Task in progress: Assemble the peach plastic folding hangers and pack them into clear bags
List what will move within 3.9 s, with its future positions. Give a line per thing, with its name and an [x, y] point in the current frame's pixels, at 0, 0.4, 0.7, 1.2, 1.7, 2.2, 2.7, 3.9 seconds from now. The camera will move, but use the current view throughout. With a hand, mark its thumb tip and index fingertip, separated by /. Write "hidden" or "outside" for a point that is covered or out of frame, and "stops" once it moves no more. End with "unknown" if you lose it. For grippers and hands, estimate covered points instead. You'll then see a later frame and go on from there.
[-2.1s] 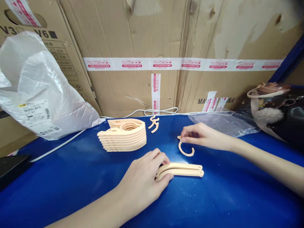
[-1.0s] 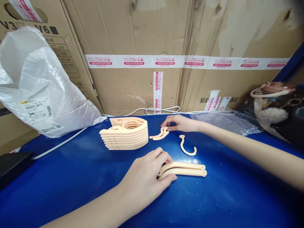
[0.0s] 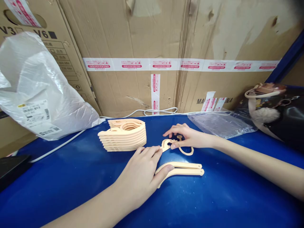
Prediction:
peach plastic hanger hook: [182, 150] [182, 150] [182, 150] [181, 149] [184, 149] [184, 132] [185, 132] [182, 138]
long peach hanger arm: [181, 172] [181, 172] [181, 172] [181, 172] [181, 172] [182, 172] [177, 165] [160, 159]
left hand: [173, 165]/[165, 151] [173, 166]/[167, 151] [173, 166]/[165, 147] [173, 169]/[165, 146] [174, 169]/[167, 145] [169, 174]/[167, 175] [172, 151]/[169, 150] [168, 163]/[161, 167]
right hand: [170, 148]/[164, 138] [174, 144]/[170, 143] [178, 139]/[174, 139] [185, 141]/[182, 143] [185, 140]/[186, 142] [176, 143]/[177, 145] [177, 142]/[179, 146] [178, 147]/[180, 140]

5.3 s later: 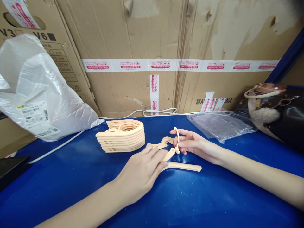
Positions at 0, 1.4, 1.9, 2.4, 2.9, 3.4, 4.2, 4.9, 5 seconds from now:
long peach hanger arm: [164, 159] [162, 160] [163, 160] [162, 160] [162, 159] [161, 160] [162, 160] [161, 159] [158, 162]
left hand: [167, 162]/[171, 160] [164, 162]/[169, 153] [162, 160]/[167, 154] [158, 158]/[166, 154] [159, 158]/[166, 152] [162, 158]/[166, 153] [165, 161]/[166, 153] [160, 161]/[166, 153] [162, 162]/[165, 154]
right hand: [178, 144]/[170, 133] [176, 147]/[169, 133] [176, 145]/[169, 127] [176, 142]/[170, 124] [176, 143]/[171, 124] [176, 144]/[170, 124] [175, 145]/[170, 126] [174, 146]/[169, 129] [173, 148]/[169, 135]

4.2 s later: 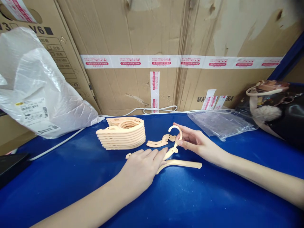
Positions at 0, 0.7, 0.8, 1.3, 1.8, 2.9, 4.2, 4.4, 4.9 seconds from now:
peach plastic hanger hook: [180, 134] [180, 133] [180, 135] [168, 135] [165, 137] [166, 137] [175, 147] [172, 150] [176, 135]
long peach hanger arm: [162, 157] [161, 156] [159, 159] [151, 168] [143, 177] [144, 180] [137, 167] [137, 166] [176, 169]
long peach hanger arm: [179, 163] [179, 163] [179, 163] [171, 166] [180, 154] [176, 163] [182, 154] [180, 146] [180, 131]
left hand: [166, 158]/[167, 151] [161, 159]/[166, 150] [163, 159]/[166, 152] [167, 157]/[163, 158] [170, 160]/[168, 158] [168, 154]/[172, 156] [170, 167]/[163, 174] [168, 165]/[162, 173] [170, 172]/[171, 172]
right hand: [176, 142]/[171, 123] [175, 143]/[170, 127] [174, 145]/[170, 132] [173, 167]/[171, 168] [179, 151]/[178, 157] [174, 164]/[181, 171] [175, 162]/[177, 146] [178, 153]/[173, 150] [186, 140]/[186, 144]

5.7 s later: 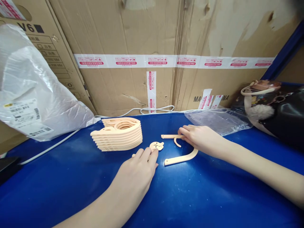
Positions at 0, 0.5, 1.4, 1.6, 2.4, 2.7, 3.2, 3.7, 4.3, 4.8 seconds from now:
peach plastic hanger hook: [176, 141] [176, 140] [174, 139] [174, 137] [173, 141] [171, 143] [171, 143] [170, 133] [170, 149] [170, 142]
long peach hanger arm: [183, 158] [174, 161] [170, 156] [171, 155] [171, 160] [170, 161] [169, 162] [169, 157] [174, 160] [180, 166]
long peach hanger arm: [177, 136] [180, 137] [179, 133] [179, 131] [176, 136] [175, 138] [174, 137] [175, 127] [170, 144] [172, 137]
small notched hanger end piece: [153, 149] [157, 150] [157, 149] [159, 153] [158, 162] [155, 164] [153, 167] hidden hidden hidden
left hand: [152, 163]/[157, 150] [148, 153]/[156, 146] [157, 151]/[157, 159] [158, 152]/[158, 165] [163, 163]/[155, 164] [162, 165]/[154, 167] [161, 164]/[151, 171] [162, 162]/[157, 168] [159, 165]/[157, 169] [163, 177]/[173, 164]
right hand: [184, 136]/[184, 138] [178, 161]/[181, 162] [172, 160]/[167, 156] [173, 160]/[164, 155] [173, 164]/[165, 161] [171, 166]/[166, 167] [170, 167]/[164, 167] [173, 161]/[166, 153] [174, 143]/[177, 145] [177, 137]/[179, 141]

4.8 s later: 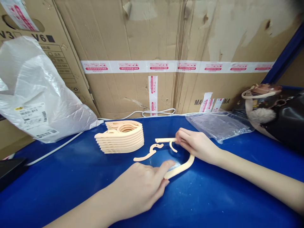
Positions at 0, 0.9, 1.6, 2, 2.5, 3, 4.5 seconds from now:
peach plastic hanger hook: [171, 145] [172, 141] [172, 142] [171, 153] [176, 162] [177, 174] hidden
long peach hanger arm: [181, 169] [184, 169] [181, 173] [180, 173] [182, 183] [173, 200] [155, 146]
long peach hanger arm: [173, 140] [175, 137] [176, 137] [172, 148] [182, 163] [184, 178] [169, 160]
small notched hanger end piece: hidden [164, 163] [177, 163] [171, 169] [168, 170] [164, 172] hidden
small notched hanger end piece: [151, 152] [151, 152] [151, 152] [151, 152] [151, 152] [166, 137] [180, 153]
left hand: [164, 179]/[175, 167] [157, 173]/[174, 175] [171, 185]/[172, 180] [165, 176]/[174, 176] [165, 182]/[179, 183] [172, 175]/[161, 170] [172, 162]/[170, 165]
right hand: [178, 140]/[180, 144] [181, 138]/[181, 140] [181, 140]/[180, 141] [177, 149]/[179, 152] [169, 149]/[165, 145] [177, 127]/[176, 130] [180, 152]/[188, 162]

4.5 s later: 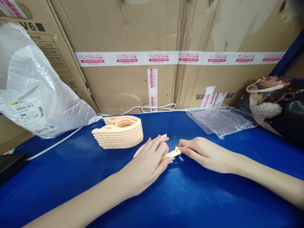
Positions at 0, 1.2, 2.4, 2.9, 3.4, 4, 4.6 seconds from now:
peach plastic hanger hook: hidden hidden [161, 154] [165, 153] [176, 158] [178, 159] [172, 153]
long peach hanger arm: [153, 142] [153, 143] [152, 139] [154, 141] [164, 171] [169, 175] [177, 172]
long peach hanger arm: [167, 156] [171, 157] [167, 179] [169, 170] [184, 164] [184, 162] [180, 151]
small notched hanger end piece: hidden hidden hidden hidden hidden [163, 160] [164, 167]
small notched hanger end piece: [179, 149] [184, 156] [178, 170] [174, 158] [175, 146] [173, 149] [164, 153]
left hand: [171, 158]/[168, 161] [169, 160]/[170, 162] [161, 151]/[164, 142] [162, 153]/[167, 148] [159, 156]/[172, 153] [160, 161]/[177, 148] [171, 174]/[173, 142]
right hand: [179, 148]/[187, 158] [180, 156]/[177, 155] [188, 191]/[185, 180] [188, 160]/[176, 167] [184, 146]/[176, 149] [180, 152]/[181, 155] [180, 142]/[182, 145]

